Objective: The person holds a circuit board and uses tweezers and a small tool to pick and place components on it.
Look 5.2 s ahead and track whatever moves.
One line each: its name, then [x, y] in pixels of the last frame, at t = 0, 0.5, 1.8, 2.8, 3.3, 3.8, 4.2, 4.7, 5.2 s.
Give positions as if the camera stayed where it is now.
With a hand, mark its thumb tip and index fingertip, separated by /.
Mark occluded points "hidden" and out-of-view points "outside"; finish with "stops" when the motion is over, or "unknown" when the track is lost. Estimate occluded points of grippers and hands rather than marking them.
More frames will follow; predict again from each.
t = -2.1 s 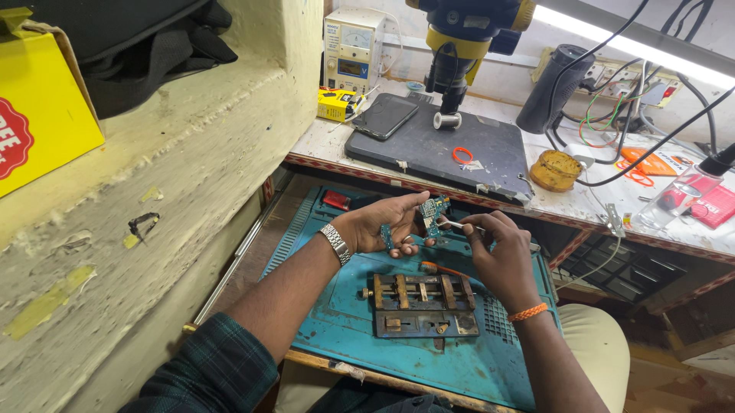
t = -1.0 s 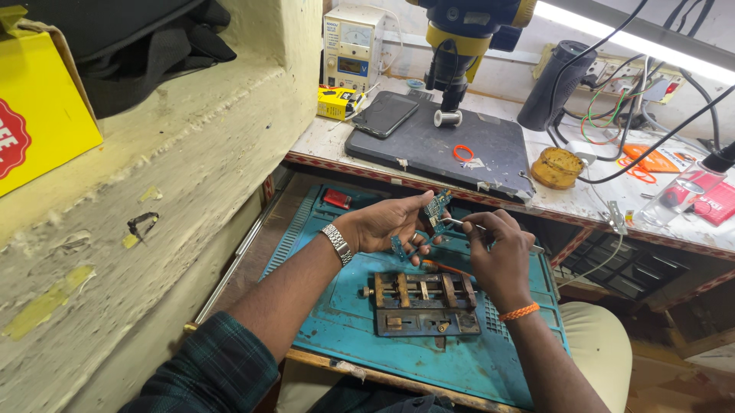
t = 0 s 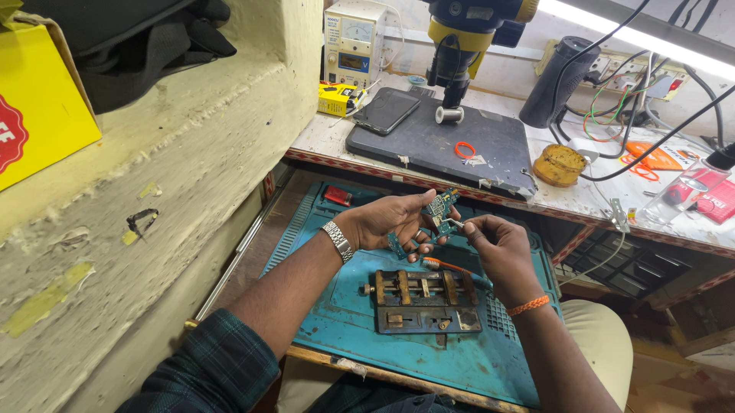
curved metal tweezers: [469, 228] [467, 229] [466, 229] [467, 229] [488, 214] [522, 203] [524, 209] [534, 206] [513, 201]
right hand: [464, 226]/[460, 228] [464, 227]/[459, 229] [462, 229]/[458, 231] [465, 229]/[460, 230] [486, 213]/[482, 211] [521, 201]/[524, 197] [518, 209]/[523, 199] [527, 202]/[535, 204] [512, 211]/[512, 210]

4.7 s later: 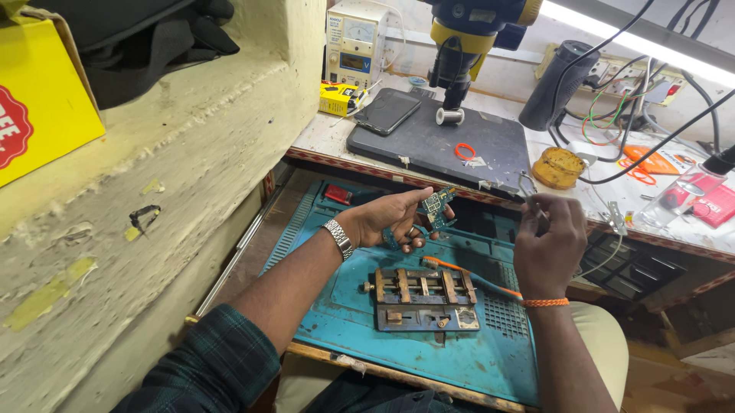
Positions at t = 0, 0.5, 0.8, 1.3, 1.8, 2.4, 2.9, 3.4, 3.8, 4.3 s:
curved metal tweezers: [535, 206] [514, 202] [518, 202] [528, 198] [509, 208] [502, 242] [506, 245] [490, 238] [470, 218] [473, 230]
right hand: [528, 203]/[536, 204] [513, 211]/[514, 211] [510, 204]/[523, 203] [517, 202]/[529, 203] [504, 205]/[508, 210] [501, 209]/[500, 217] [502, 208]/[504, 220] [477, 220]/[488, 228] [470, 218]/[474, 211] [460, 232]/[468, 220]

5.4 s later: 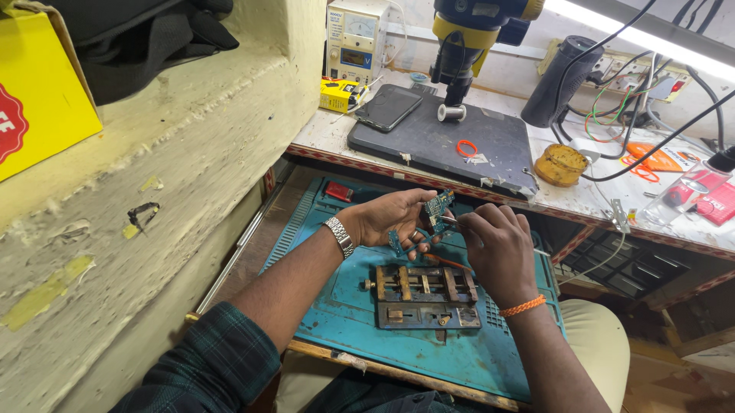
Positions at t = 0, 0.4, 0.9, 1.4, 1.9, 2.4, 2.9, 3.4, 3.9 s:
small green circuit board: [436, 211] [437, 210] [437, 206] [439, 206] [439, 207] [435, 202] [432, 196] stops
curved metal tweezers: [459, 225] [471, 232] [454, 228] [458, 224] [458, 224] [471, 221] [456, 250] [470, 240] [448, 246]
left hand: [433, 190]/[448, 221] [433, 188]/[452, 219] [432, 187]/[453, 214] [434, 186]/[458, 215] [434, 185]/[458, 214] [430, 182]/[454, 209] [427, 183]/[447, 203] [424, 175]/[450, 204] [425, 174]/[448, 206]
right hand: [463, 228]/[459, 224] [456, 230]/[460, 227] [455, 228]/[457, 225] [462, 226]/[460, 233] [457, 226]/[447, 243] [474, 217]/[467, 236] [447, 255]/[449, 247] [475, 248]/[461, 226] [449, 258]/[441, 237]

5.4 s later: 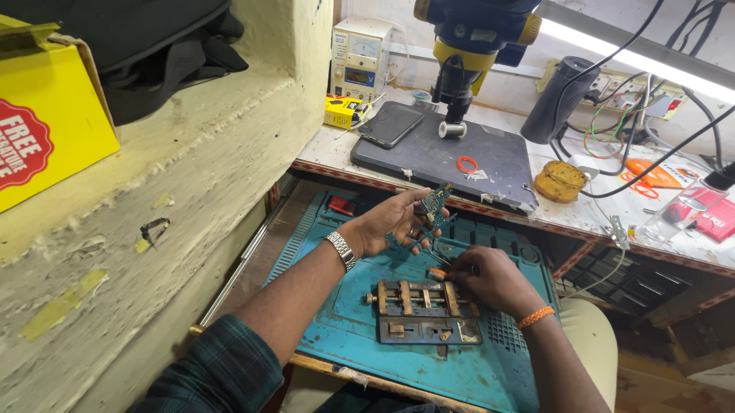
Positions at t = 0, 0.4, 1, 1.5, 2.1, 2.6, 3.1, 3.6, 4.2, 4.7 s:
small green circuit board: [433, 208] [436, 208] [447, 230] [446, 227] [445, 229] [443, 221] [436, 195] [440, 209] [440, 207] [436, 201]
orange and grey toothbrush: [455, 278] [494, 235] [512, 238] [526, 239] [505, 242] [502, 245] [502, 242] [518, 242] [511, 234] [531, 243]
left hand: [427, 187]/[445, 217] [430, 188]/[451, 219] [443, 208]/[454, 236] [442, 206]/[450, 237] [442, 209]/[450, 239] [434, 198]/[455, 220] [425, 176]/[457, 192] [438, 190]/[468, 209] [433, 182]/[467, 202] [424, 177]/[461, 200]
right hand: [454, 277]/[453, 271] [487, 229]/[486, 227] [468, 232]/[473, 229] [484, 225]/[489, 224] [471, 225]/[479, 227] [470, 226]/[477, 225] [486, 221]/[490, 223] [466, 231]/[473, 229] [492, 224]/[492, 208] [528, 220]/[555, 194]

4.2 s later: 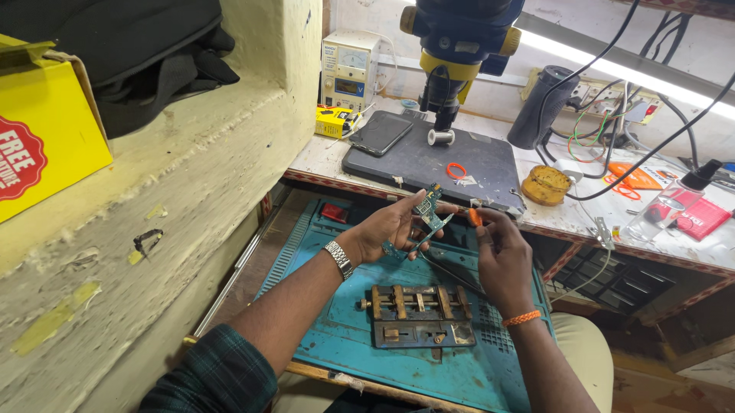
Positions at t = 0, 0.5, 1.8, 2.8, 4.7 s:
orange and grey toothbrush: [487, 239] [506, 246] [559, 241] hidden hidden
right hand: [479, 228]/[479, 212] [514, 223]/[538, 197] [587, 209]/[604, 185] [730, 159]/[717, 161] [711, 162]/[698, 153]

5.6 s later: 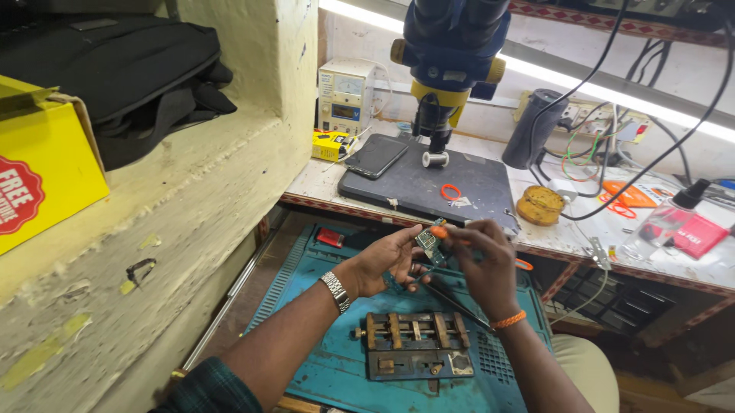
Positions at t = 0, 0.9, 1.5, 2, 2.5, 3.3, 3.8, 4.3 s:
orange and grey toothbrush: [480, 248] [464, 261] [474, 255] [479, 257] [482, 255] [503, 253] [490, 248] [483, 255]
left hand: [417, 225]/[441, 245] [416, 229]/[436, 250] [415, 226]/[434, 247] [415, 227]/[436, 246] [421, 232]/[437, 253] [421, 233]/[442, 247] [422, 233]/[445, 246] [430, 238]/[448, 236]
right hand: [447, 245]/[446, 230] [438, 254]/[436, 242] [436, 252]/[437, 240] [447, 247]/[450, 235] [450, 244]/[451, 231] [471, 239]/[471, 227] [470, 235]/[471, 224] [455, 246]/[462, 238]

